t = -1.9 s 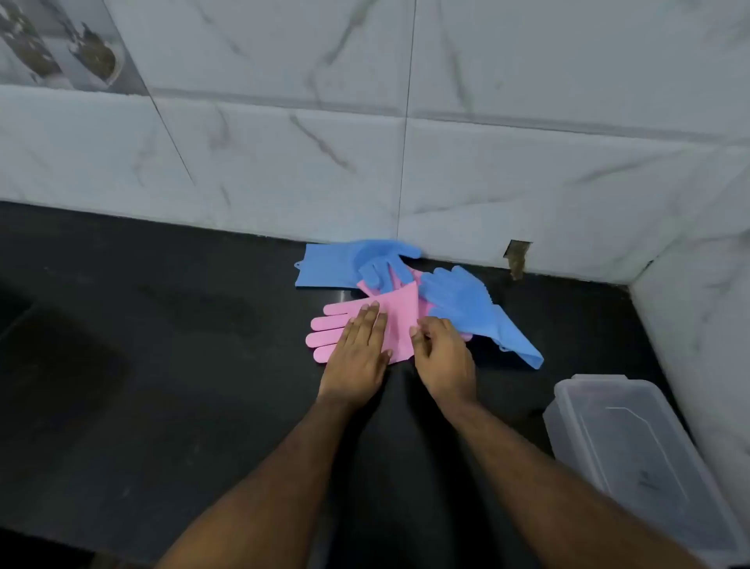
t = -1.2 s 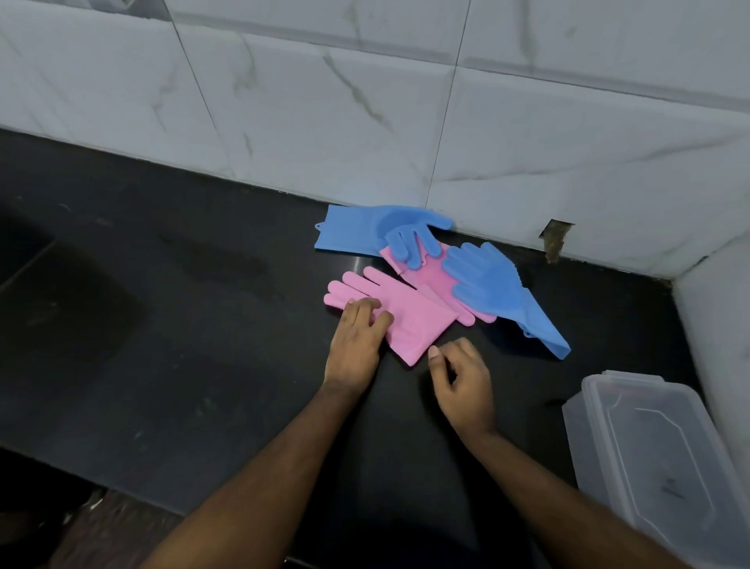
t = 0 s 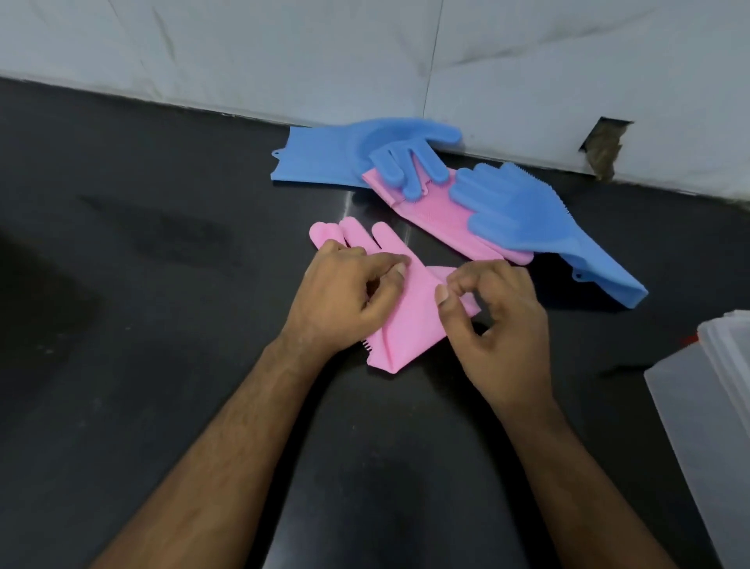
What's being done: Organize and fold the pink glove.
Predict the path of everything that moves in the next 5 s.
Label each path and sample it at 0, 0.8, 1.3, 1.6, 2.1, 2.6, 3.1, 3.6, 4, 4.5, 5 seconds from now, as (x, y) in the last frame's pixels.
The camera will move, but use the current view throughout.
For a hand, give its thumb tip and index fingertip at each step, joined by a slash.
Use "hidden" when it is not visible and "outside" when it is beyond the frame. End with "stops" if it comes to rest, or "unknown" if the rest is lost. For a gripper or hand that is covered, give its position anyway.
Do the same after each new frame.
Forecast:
pink rubber glove: (410, 300) (408, 431) (376, 388) (398, 383) (388, 382) (385, 435) (409, 460) (398, 460) stops
pink rubber glove: (441, 216) (441, 216) (441, 216) (441, 216) (441, 216) (441, 216) (441, 216) (441, 216) (456, 239) (448, 227) (437, 229)
left hand: (397, 266)/(412, 262) (379, 328)/(386, 332) (383, 307)/(366, 301) (370, 330)/(369, 282) (381, 284)/(357, 240) (371, 313)/(355, 318) (384, 283)/(368, 294) (422, 299)/(408, 295) (435, 310)/(422, 248) (396, 271)/(392, 258) (398, 287)/(391, 293)
right hand: (444, 293)/(451, 300) (432, 379)/(436, 364) (477, 354)/(437, 341) (435, 330)/(474, 287) (433, 339)/(458, 275) (459, 335)/(475, 296) (488, 316)/(485, 323) (481, 285)/(486, 261) (545, 295)/(538, 277) (582, 312)/(585, 288) (453, 328)/(463, 291)

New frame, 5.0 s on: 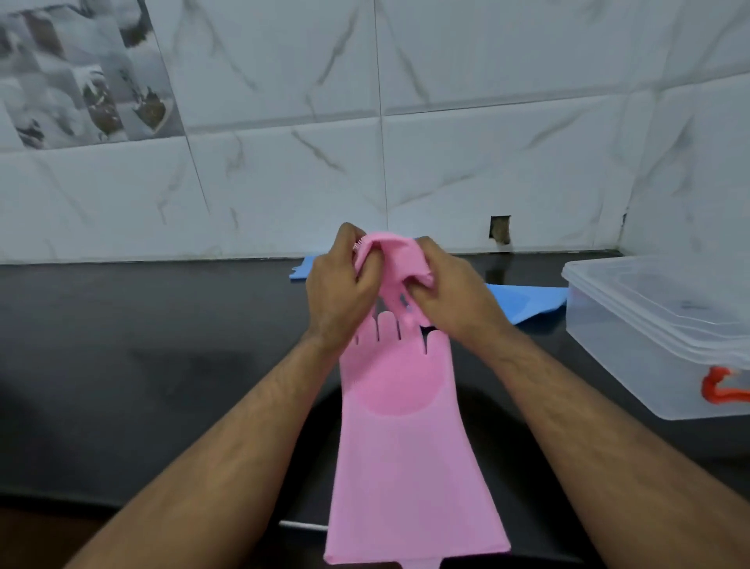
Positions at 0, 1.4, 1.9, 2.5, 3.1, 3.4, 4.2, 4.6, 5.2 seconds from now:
pink rubber glove: (398, 264) (371, 457) outside (304, 565) (296, 520) (286, 541) outside hidden hidden
left hand: (367, 247)/(366, 256) (403, 316)/(410, 321) (379, 295)/(388, 309) (377, 327)/(381, 329) (355, 321)/(354, 300) (365, 321)/(357, 302) (371, 312)/(358, 297) (355, 306)/(339, 276) (364, 308)/(345, 283)
right hand: (407, 281)/(405, 254) (488, 300)/(467, 317) (477, 345)/(452, 343) (443, 386)/(422, 390) (431, 416)/(409, 368) (438, 413)/(408, 385) (440, 416)/(408, 399) (422, 456)/(400, 444) (419, 485)/(394, 456)

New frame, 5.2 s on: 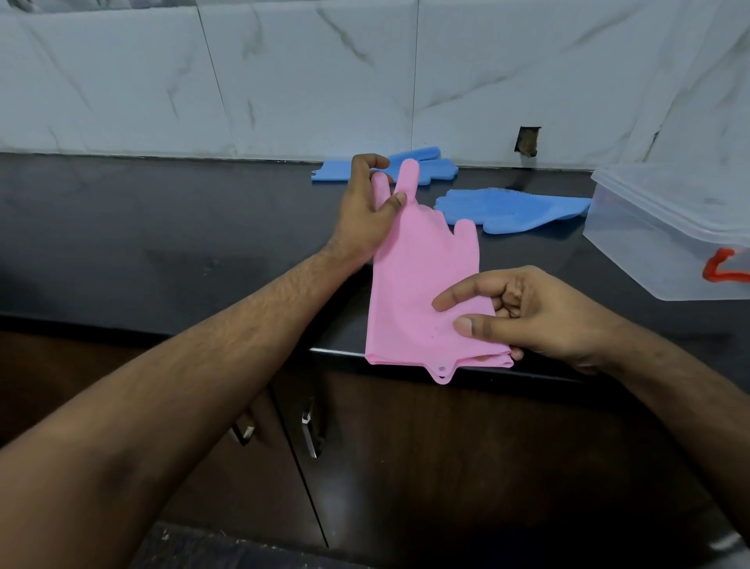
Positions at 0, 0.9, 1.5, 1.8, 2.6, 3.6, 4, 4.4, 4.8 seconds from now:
pink rubber glove: (420, 282) (428, 285) (428, 286) (429, 289) (435, 285) stops
left hand: (400, 197)/(382, 172) (394, 212)/(390, 189) (385, 213)/(395, 188) (393, 212)/(393, 198) (393, 212)/(398, 188) (388, 209)/(393, 183) (390, 205)/(391, 176) (393, 214)/(399, 192) (390, 215)/(399, 195)
right hand: (457, 325)/(436, 305) (461, 309)/(451, 304) (464, 310)/(459, 309) (490, 319)/(479, 316) (489, 317)/(484, 315) (488, 316)/(485, 315) (492, 318)/(487, 315) (494, 322)/(491, 313) (505, 312)/(493, 303)

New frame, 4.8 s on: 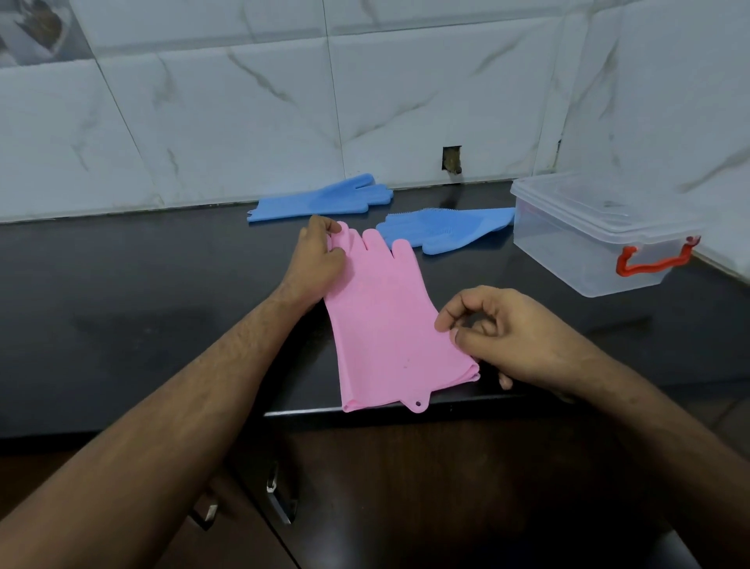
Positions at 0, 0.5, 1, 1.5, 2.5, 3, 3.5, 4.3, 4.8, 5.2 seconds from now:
pink rubber glove: (387, 319) (386, 318) (386, 323) (386, 325) (391, 326) (401, 324) (395, 318) (369, 274) (387, 276) (421, 275)
left hand: (332, 250)/(337, 230) (344, 255)/(343, 236) (341, 250)/(340, 228) (343, 237)/(325, 221) (342, 247)/(328, 239) (329, 233)/(314, 269) (326, 248)/(305, 255) (286, 244)/(275, 238) (353, 231)/(345, 233) (422, 304)/(414, 262)
right hand: (454, 335)/(441, 329) (430, 303)/(431, 306) (402, 247)/(414, 260) (408, 242)/(412, 253) (402, 254)/(402, 236) (409, 275)/(426, 290) (417, 307)/(449, 311) (400, 258)/(421, 250) (425, 254)/(462, 259) (431, 209)/(449, 235)

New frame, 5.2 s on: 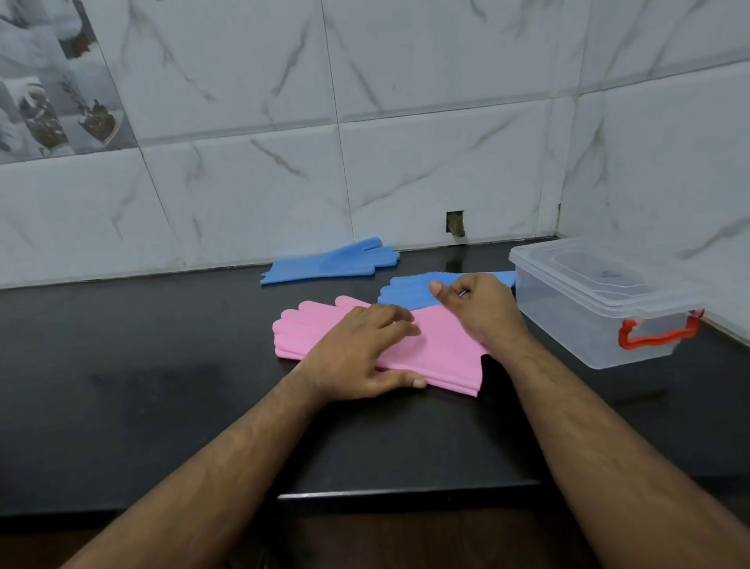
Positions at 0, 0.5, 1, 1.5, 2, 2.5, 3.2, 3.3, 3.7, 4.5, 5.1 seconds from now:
pink rubber glove: (422, 343) (387, 325) (373, 321) (373, 323) (362, 319) (369, 312) (395, 306) (397, 306) (391, 290) (377, 323) (369, 336)
left hand: (421, 374)/(415, 329) (437, 365)/(423, 364) (432, 360)/(415, 358) (442, 382)/(429, 364) (439, 363)/(428, 332) (414, 337)/(415, 321) (364, 300)/(377, 308) (365, 300)/(379, 305) (347, 286)/(351, 287) (334, 295)/(326, 320) (320, 306)/(320, 343)
right hand: (430, 278)/(449, 302) (460, 258)/(457, 296) (467, 278)/(450, 303) (442, 302)/(452, 310) (450, 286)/(455, 291) (450, 270)/(447, 267) (413, 288)/(409, 278) (410, 298)/(407, 287) (412, 285)/(405, 297) (401, 296)/(411, 327) (387, 299)/(407, 327)

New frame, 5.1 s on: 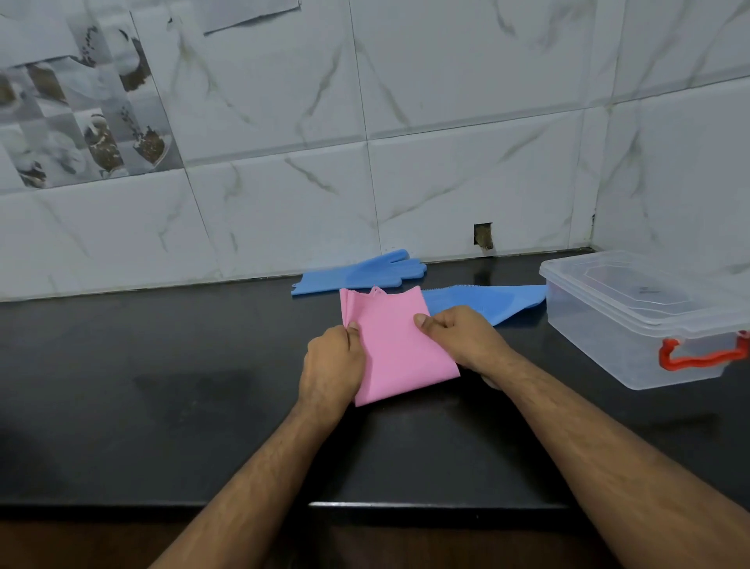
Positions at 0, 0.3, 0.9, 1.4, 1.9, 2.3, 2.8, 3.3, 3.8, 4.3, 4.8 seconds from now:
pink rubber glove: (396, 348) (401, 351) (401, 354) (396, 358) (395, 358) (397, 360) (398, 358) (394, 356) (351, 341) (355, 340) (334, 343)
left hand: (349, 319)/(349, 354) (351, 321)/(352, 353) (378, 355)/(355, 363) (355, 363)/(348, 394) (348, 371)/(343, 397) (349, 369)/(345, 389) (362, 346)/(334, 341) (361, 337)/(357, 350) (330, 319)/(324, 323) (324, 298)/(310, 299) (430, 355)/(420, 341)
right hand: (415, 312)/(434, 340) (423, 312)/(437, 342) (420, 326)/(436, 348) (418, 330)/(433, 345) (418, 334)/(447, 345) (422, 318)/(461, 351) (423, 325)/(443, 341) (425, 323)/(440, 337) (389, 321)/(398, 313) (399, 309)/(408, 318) (442, 359)/(455, 342)

